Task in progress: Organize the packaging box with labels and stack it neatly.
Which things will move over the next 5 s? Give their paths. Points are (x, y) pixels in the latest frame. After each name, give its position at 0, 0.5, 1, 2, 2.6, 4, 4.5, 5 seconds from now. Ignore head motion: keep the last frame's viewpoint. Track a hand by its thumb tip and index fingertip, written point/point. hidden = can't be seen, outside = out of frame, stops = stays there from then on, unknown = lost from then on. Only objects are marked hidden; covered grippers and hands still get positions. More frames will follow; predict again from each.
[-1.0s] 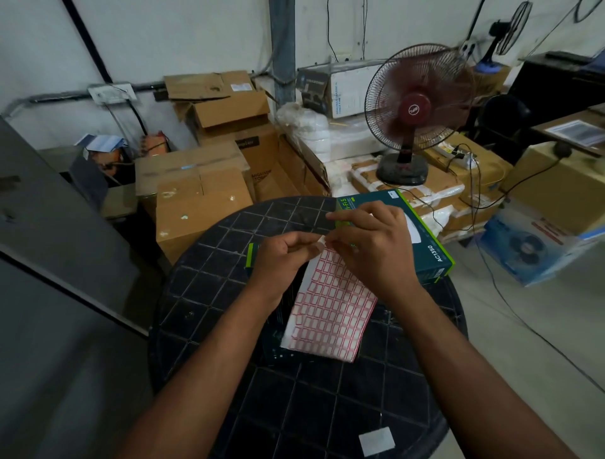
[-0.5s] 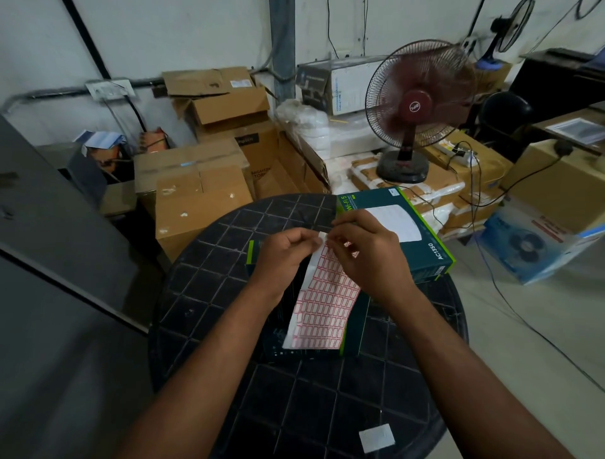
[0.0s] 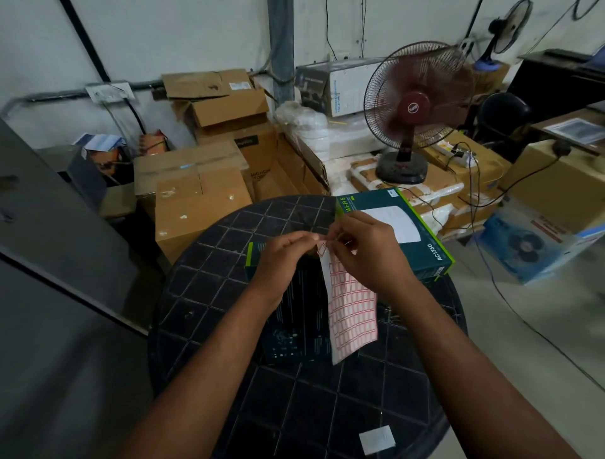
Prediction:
red-and-white label sheet: (350, 305) (339, 304) (347, 300) (399, 338) (387, 319) (395, 336) stops
dark green Omada product box: (302, 301) (302, 301) (302, 301) (363, 272) (368, 270) (256, 339) (263, 337) (273, 328)
small red-bordered sticker: hidden (318, 246) (316, 242) hidden hidden hidden hidden (313, 271)
left hand: (318, 238)/(328, 241) (326, 254)/(327, 239) (324, 251)/(324, 235) (348, 296)/(334, 240) (340, 291)/(333, 242) (291, 271)/(294, 265) (290, 277)/(293, 268) (290, 277)/(293, 266)
right hand: (332, 243)/(330, 239) (333, 244)/(334, 246) (339, 256)/(347, 232) (395, 304)/(393, 292) (371, 334)/(376, 315) (318, 274)/(309, 264) (303, 266)/(293, 254) (318, 276)/(316, 269)

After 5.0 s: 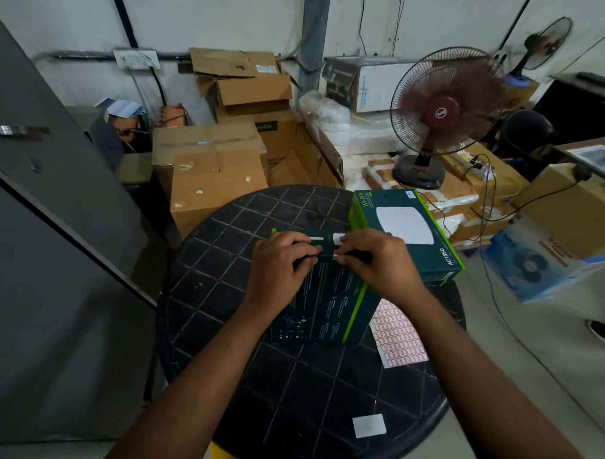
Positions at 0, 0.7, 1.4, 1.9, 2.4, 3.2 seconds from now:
dark green Omada product box: (320, 293) (329, 288) (335, 295) (330, 320) (302, 291) (421, 220)
small red-bordered sticker: (336, 256) (337, 257) (339, 279) (335, 377) hidden hidden
left hand: (313, 258)/(317, 249) (293, 262)/(293, 251) (263, 259)/(270, 251) (273, 306)/(288, 312) (250, 294)/(246, 282) (391, 227)/(379, 215)
right hand: (341, 261)/(339, 254) (362, 262)/(365, 254) (413, 263)/(399, 260) (372, 298)/(373, 292) (341, 338)/(353, 281) (456, 242)/(447, 226)

